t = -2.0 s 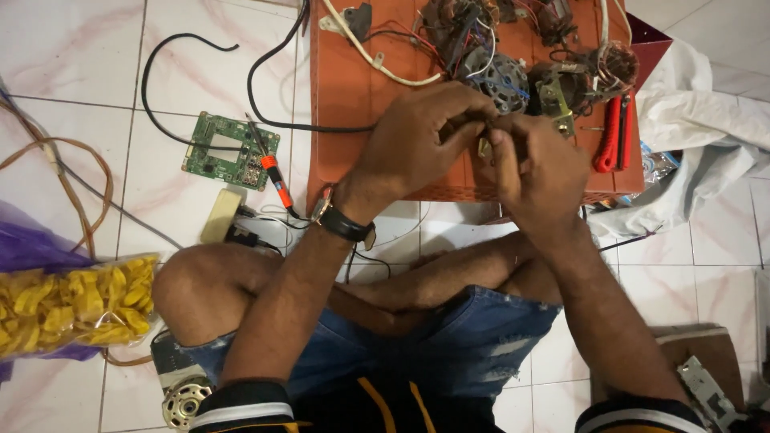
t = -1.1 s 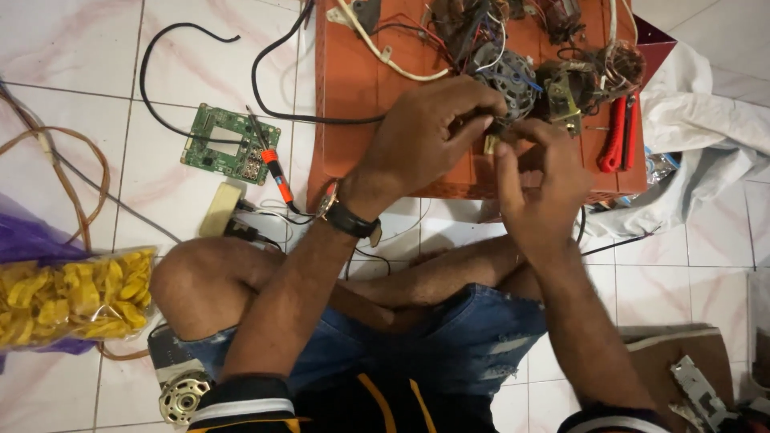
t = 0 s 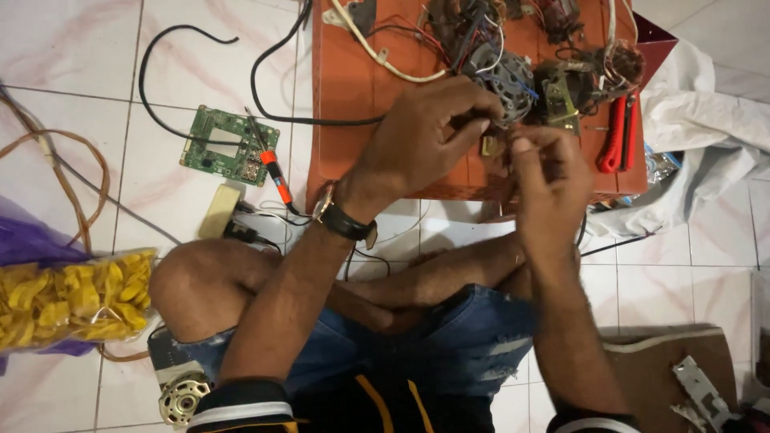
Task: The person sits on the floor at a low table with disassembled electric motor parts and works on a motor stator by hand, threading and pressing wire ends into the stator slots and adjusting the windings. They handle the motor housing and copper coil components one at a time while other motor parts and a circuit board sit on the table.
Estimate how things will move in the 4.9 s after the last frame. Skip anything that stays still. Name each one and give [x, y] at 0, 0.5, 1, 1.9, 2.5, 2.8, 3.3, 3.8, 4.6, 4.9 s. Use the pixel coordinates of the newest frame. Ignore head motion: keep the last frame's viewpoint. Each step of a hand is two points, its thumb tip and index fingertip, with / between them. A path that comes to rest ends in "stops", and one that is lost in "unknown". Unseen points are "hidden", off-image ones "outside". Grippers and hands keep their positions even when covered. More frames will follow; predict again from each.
black power cable: [291, 120] [293, 120] [296, 120] [305, 119] [326, 107] [329, 117] [321, 116] [322, 114] [317, 118] [314, 118]
left hand: [484, 124]/[498, 110] [482, 128]/[497, 117] [486, 128]/[502, 119] [487, 127]/[502, 113] [491, 122]/[516, 115] [490, 124]/[511, 105] [495, 119]/[513, 101] [492, 123]/[513, 112] [493, 125]/[507, 110] [491, 128]/[506, 109]
right hand: [522, 147]/[519, 138] [503, 132]/[506, 125] [515, 132]/[510, 145] [506, 132]/[505, 138] [514, 125]/[510, 141] [540, 140]/[523, 156] [510, 134]/[517, 122] [520, 123]/[521, 144] [513, 132]/[524, 114] [510, 128]/[515, 117]

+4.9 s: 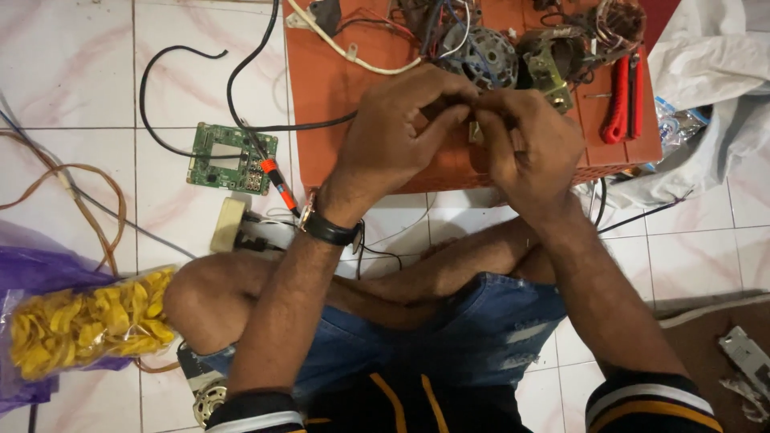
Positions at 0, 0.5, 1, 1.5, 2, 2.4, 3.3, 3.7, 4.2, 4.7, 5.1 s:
right hand: [488, 111]/[489, 99] [482, 112]/[478, 110] [516, 104]/[491, 127] [487, 108]/[494, 97] [503, 104]/[492, 130] [486, 111]/[501, 93] [494, 107]/[480, 115] [540, 96]/[508, 121] [481, 105]/[483, 95] [489, 105]/[484, 115] [535, 110]/[529, 114]

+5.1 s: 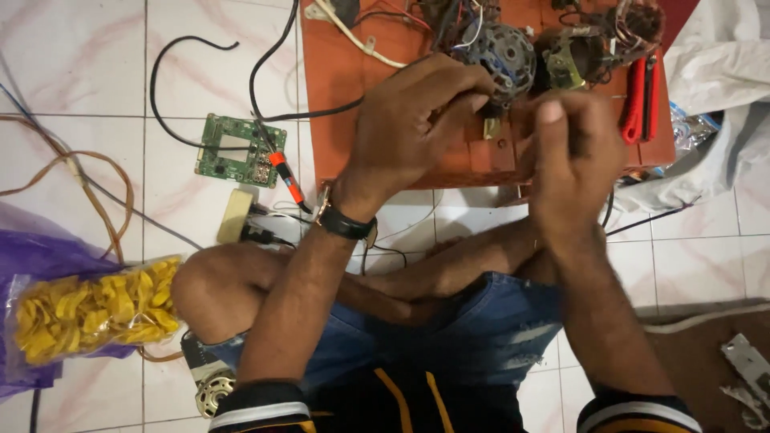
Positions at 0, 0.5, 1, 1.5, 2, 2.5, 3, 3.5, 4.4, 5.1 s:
left hand: [483, 101]/[490, 84] [484, 104]/[487, 83] [480, 108]/[496, 91] [480, 113]/[494, 95] [483, 103]/[492, 90] [488, 127]/[508, 98] [485, 102]/[497, 84] [485, 101]/[495, 86] [468, 94]/[480, 74] [441, 58]/[442, 22]
right hand: [551, 109]/[544, 112] [499, 99]/[500, 88] [509, 106]/[509, 119] [537, 119]/[541, 113] [503, 105]/[510, 94] [521, 115]/[516, 127] [522, 112]/[523, 100] [501, 100]/[508, 96] [536, 68]/[504, 107] [463, 78]/[480, 42]

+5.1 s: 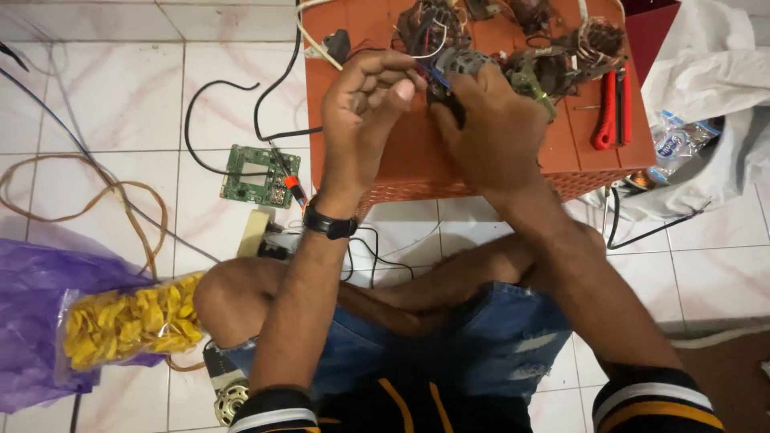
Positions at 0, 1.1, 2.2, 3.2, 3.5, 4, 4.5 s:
black power cable: [284, 133] [298, 150] [296, 138] [291, 139] [285, 141] [276, 138] [278, 136]
left hand: [409, 89]/[409, 62] [399, 133]/[393, 116] [431, 88]/[433, 94] [453, 91]/[449, 98] [449, 88]/[446, 93] [449, 88]/[444, 98] [442, 87]/[439, 100]
right hand: [439, 105]/[448, 75] [443, 83]/[446, 83] [469, 99]/[461, 82] [464, 111]/[461, 99] [463, 113]/[463, 96] [459, 94]/[454, 94] [475, 92]/[465, 101]

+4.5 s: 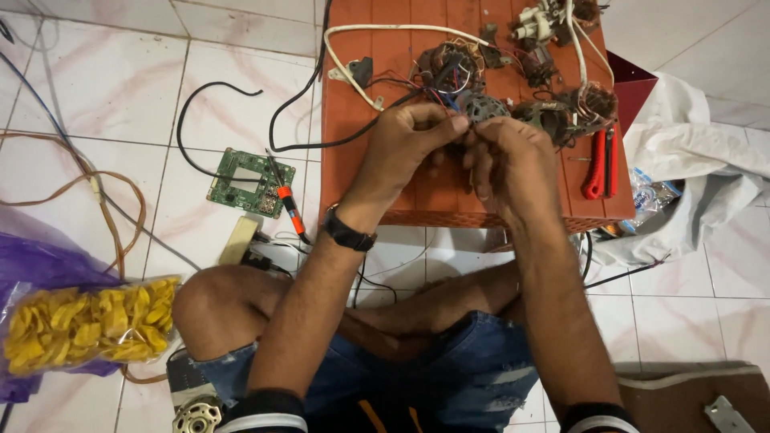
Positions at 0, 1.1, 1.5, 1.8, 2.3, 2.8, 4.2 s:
black power cable: [301, 146] [292, 146] [289, 147] [285, 147] [282, 150] [288, 148] [293, 155]
thin red and blue stator lead wires: [448, 101] [439, 98] [439, 100] [438, 100] [433, 99] [439, 103] [431, 99]
right hand: [489, 128]/[479, 135] [476, 133]/[473, 145] [485, 132]/[482, 145] [483, 149]/[486, 141] [455, 130]/[461, 127] [479, 130]/[480, 144] [472, 116]/[465, 137]

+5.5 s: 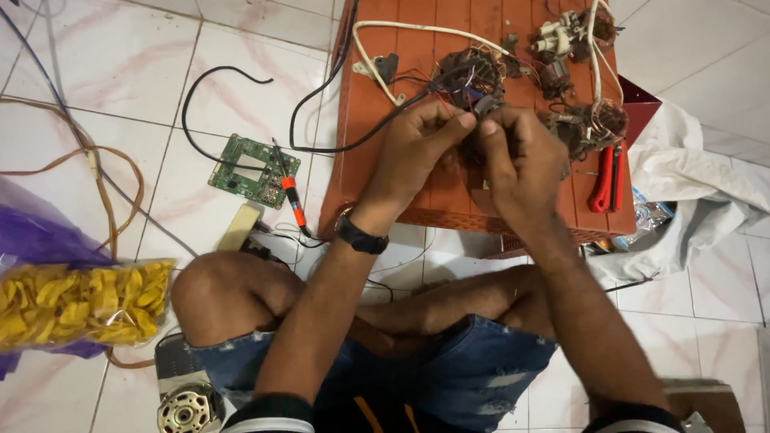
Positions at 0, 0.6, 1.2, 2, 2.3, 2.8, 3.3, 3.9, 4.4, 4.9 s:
left hand: [469, 119]/[464, 133] [472, 118]/[480, 122] [468, 118]/[474, 127] [472, 121]/[484, 124] [467, 118]/[480, 119] [467, 120]/[475, 122] [469, 122]/[477, 123] [467, 128]/[481, 121] [463, 125]/[475, 134] [470, 130]/[481, 125]
right hand: [496, 119]/[485, 128] [492, 129]/[498, 145] [485, 130]/[489, 117] [494, 122]/[487, 133] [505, 132]/[486, 150] [483, 127]/[482, 127] [483, 120]/[485, 117] [492, 128]/[487, 145] [500, 142]/[506, 130] [483, 130]/[486, 127]

